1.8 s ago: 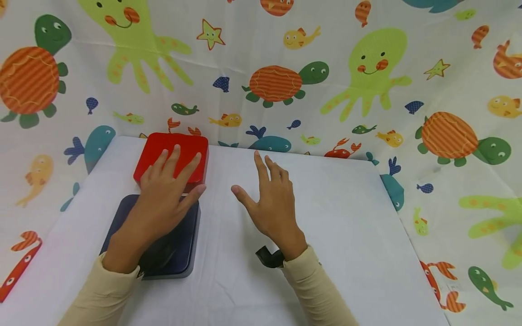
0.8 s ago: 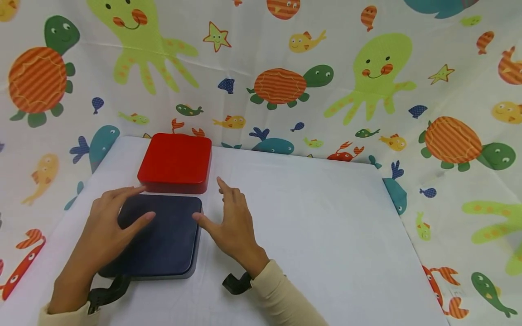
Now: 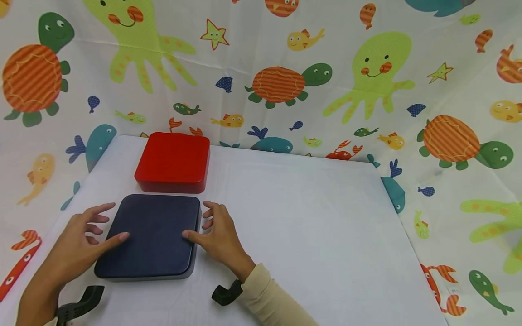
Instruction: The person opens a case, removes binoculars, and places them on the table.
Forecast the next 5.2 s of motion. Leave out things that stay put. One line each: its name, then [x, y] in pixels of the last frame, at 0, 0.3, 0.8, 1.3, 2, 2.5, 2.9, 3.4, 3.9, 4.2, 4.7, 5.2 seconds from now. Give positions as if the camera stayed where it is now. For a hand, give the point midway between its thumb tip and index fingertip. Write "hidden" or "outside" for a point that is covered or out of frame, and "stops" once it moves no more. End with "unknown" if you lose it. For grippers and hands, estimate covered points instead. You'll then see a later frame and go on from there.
dark blue square lid: [152, 235] [151, 235] [150, 234] [149, 231] [181, 221] [209, 218] [228, 220] [248, 225] [256, 227] [256, 230] stops
left hand: [113, 218] [113, 222] [114, 222] [112, 217] [145, 212] [175, 209] [196, 210] [216, 215] [226, 219] [225, 222] stops
right hand: [188, 218] [185, 222] [185, 223] [186, 217] [216, 207] [241, 207] [260, 211] [277, 217] [283, 219] [281, 222] [278, 225] [277, 227]

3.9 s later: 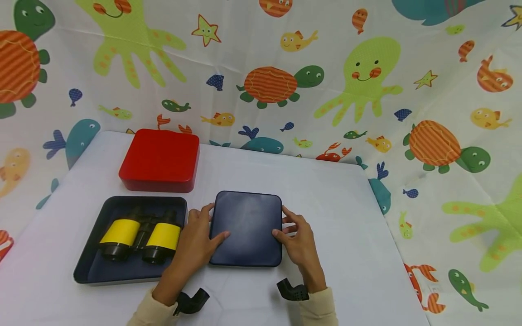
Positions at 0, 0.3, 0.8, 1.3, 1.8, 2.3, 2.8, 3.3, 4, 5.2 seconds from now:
left hand: [215, 219] [215, 222] [214, 225] [214, 225] [219, 217] [176, 214] [134, 219] [120, 225] [116, 238] [103, 240]
right hand: [273, 220] [271, 223] [268, 226] [267, 228] [258, 211] [218, 207] [178, 220] [160, 228] [154, 236] [159, 232]

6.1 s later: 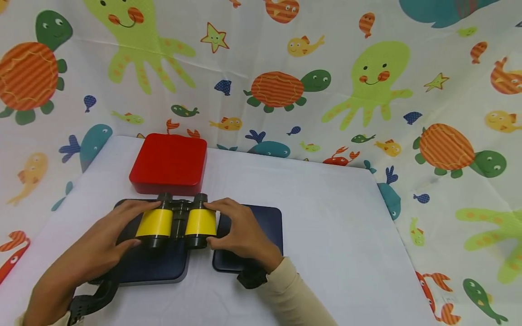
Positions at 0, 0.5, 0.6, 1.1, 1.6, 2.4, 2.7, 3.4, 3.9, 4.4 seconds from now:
yellow and black binoculars: [179, 221] [215, 222] [221, 221] [248, 222] [272, 223] [308, 230] [317, 233] [326, 237] stops
left hand: [145, 227] [183, 224] [190, 224] [221, 222] [248, 222] [288, 225] [297, 228] [308, 233] stops
right hand: [199, 223] [234, 224] [239, 225] [267, 226] [291, 229] [327, 236] [335, 239] [344, 243] stops

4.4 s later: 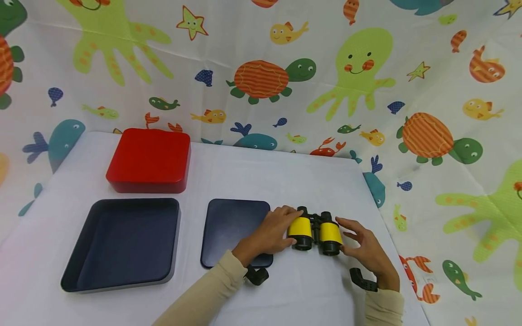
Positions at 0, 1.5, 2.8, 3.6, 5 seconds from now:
left hand: [296, 226] [189, 160] [119, 150] [114, 153] [123, 148]
right hand: [334, 233] [241, 155] [175, 150] [177, 156] [188, 150]

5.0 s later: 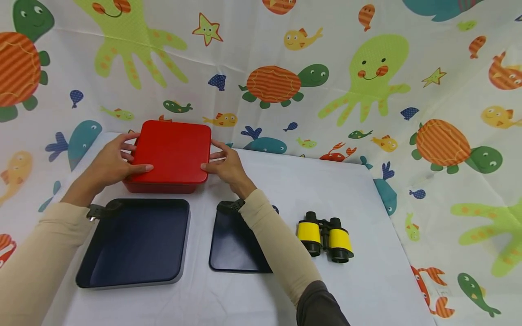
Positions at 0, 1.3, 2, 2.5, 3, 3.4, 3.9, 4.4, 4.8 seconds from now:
red square lid: [170, 151] [232, 159] [243, 164] [246, 168] [245, 171] stops
left hand: [138, 149] [204, 156] [216, 160] [220, 166] [219, 169] [220, 171] [220, 166] [194, 158] [168, 155]
right hand: [200, 152] [255, 162] [264, 167] [266, 172] [265, 175] [264, 175] [259, 165] [227, 156] [200, 156]

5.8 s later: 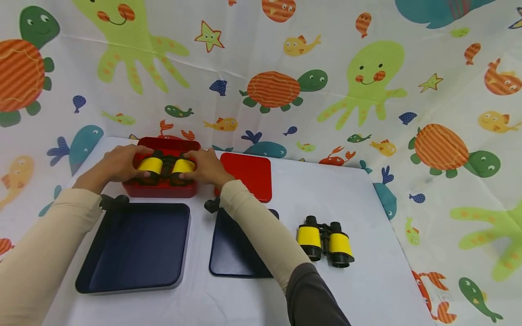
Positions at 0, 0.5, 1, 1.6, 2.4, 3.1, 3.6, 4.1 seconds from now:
yellow and black binoculars: [167, 168] [166, 169] [167, 168] [166, 163] [192, 158] [229, 165] [251, 170] [269, 175]
left hand: [143, 163] [137, 168] [136, 168] [133, 162] [162, 159] [202, 166] [226, 170] [246, 173]
right hand: [176, 166] [176, 169] [179, 169] [180, 161] [208, 158] [245, 166] [267, 172] [285, 177]

